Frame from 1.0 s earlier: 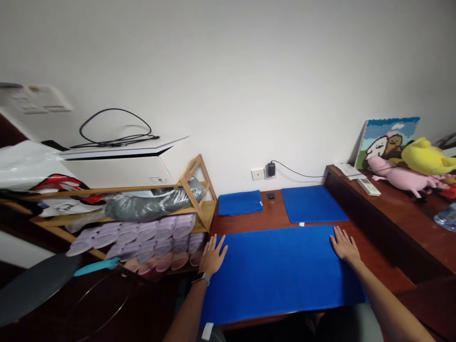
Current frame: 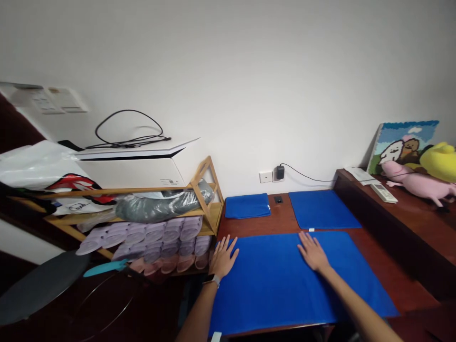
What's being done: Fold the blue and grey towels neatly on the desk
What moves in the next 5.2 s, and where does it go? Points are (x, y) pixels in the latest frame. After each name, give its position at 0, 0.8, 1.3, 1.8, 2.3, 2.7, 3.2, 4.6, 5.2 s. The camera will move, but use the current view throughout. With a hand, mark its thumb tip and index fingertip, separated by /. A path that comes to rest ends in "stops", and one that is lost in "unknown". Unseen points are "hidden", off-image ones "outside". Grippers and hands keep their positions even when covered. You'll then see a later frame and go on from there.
left hand: (237, 249)/(236, 237) (234, 250)/(234, 239) (233, 251)/(232, 239) (233, 249)/(231, 237) (236, 288)/(237, 269) (235, 286)/(237, 267) (230, 275)/(232, 261) (236, 253)/(233, 240) (235, 252)/(233, 239)
right hand: (298, 245)/(299, 232) (275, 242)/(276, 229) (292, 246)/(292, 234) (341, 241)/(345, 233) (242, 288)/(243, 267) (317, 282)/(317, 264) (352, 271)/(349, 255) (275, 242)/(274, 229) (336, 242)/(339, 232)

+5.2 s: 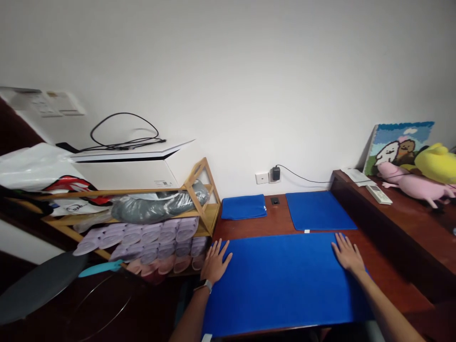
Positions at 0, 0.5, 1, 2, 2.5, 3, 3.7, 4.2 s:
left hand: (230, 254)/(228, 241) (215, 248)/(217, 239) (224, 257)/(225, 244) (222, 255)/(223, 243) (230, 295)/(232, 275) (229, 292)/(232, 272) (228, 256)/(227, 243) (228, 256)/(227, 244)
right hand: (332, 244)/(335, 234) (322, 241)/(324, 230) (235, 261)/(235, 247) (330, 245)/(335, 235) (236, 294)/(238, 273) unknown

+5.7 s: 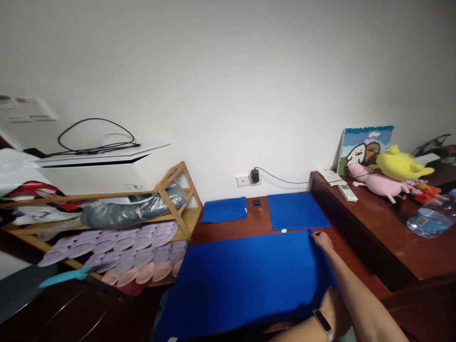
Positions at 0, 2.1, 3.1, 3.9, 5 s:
blue towel: (253, 278) (197, 302) (242, 326) (238, 294) (242, 283)
right hand: (311, 233)/(313, 234) (191, 248)/(185, 249) (303, 229)/(301, 218) (245, 265)/(241, 259) (266, 244)/(269, 233)

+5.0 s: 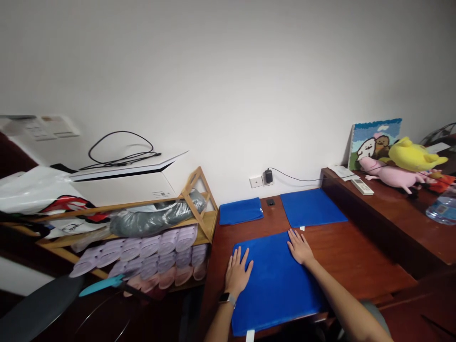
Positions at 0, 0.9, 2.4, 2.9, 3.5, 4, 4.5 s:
blue towel: (276, 278) (276, 278) (276, 278) (276, 278) (277, 276) (303, 254) (279, 206)
left hand: (250, 261)/(247, 248) (247, 252)/(243, 240) (261, 272)/(262, 257) (245, 291)/(242, 273) (297, 232)/(294, 227) (267, 210)/(265, 207) (228, 181)/(225, 175)
right hand: (287, 241)/(288, 231) (289, 243)/(288, 232) (293, 268)/(292, 251) (308, 285)/(304, 267) unknown

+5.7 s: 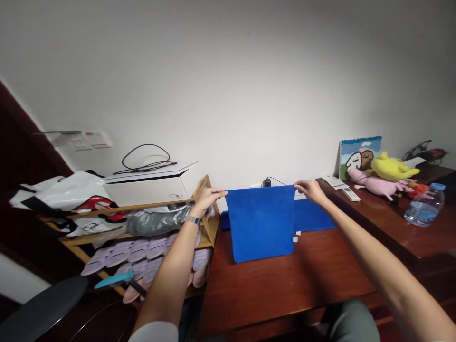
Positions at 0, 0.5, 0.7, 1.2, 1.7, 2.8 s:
blue towel: (261, 223) (262, 227) (265, 255) (268, 271) stops
left hand: (230, 193)/(227, 191) (228, 236)/(230, 237) (234, 286)/(241, 288) (230, 319)/(241, 313) (234, 317)/(245, 307) (251, 241)/(249, 232)
right hand: (292, 184)/(294, 188) (298, 221)/(296, 222) (301, 267)/(298, 272) (310, 301)/(306, 301) (308, 298)/(303, 296) (276, 240)/(276, 232)

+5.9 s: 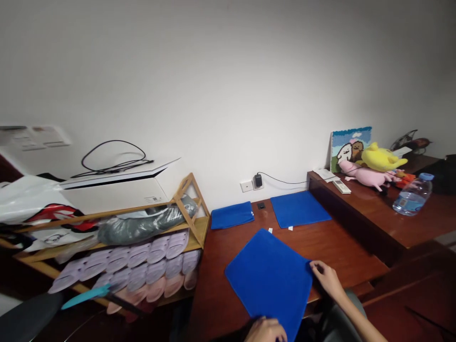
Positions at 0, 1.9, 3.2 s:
blue towel: (271, 280) (296, 195) (299, 208)
left hand: (282, 326)/(283, 329) (268, 178)/(268, 179) (264, 231)/(267, 228)
right hand: (312, 265)/(309, 265) (320, 168)/(320, 170) (322, 227)/(321, 225)

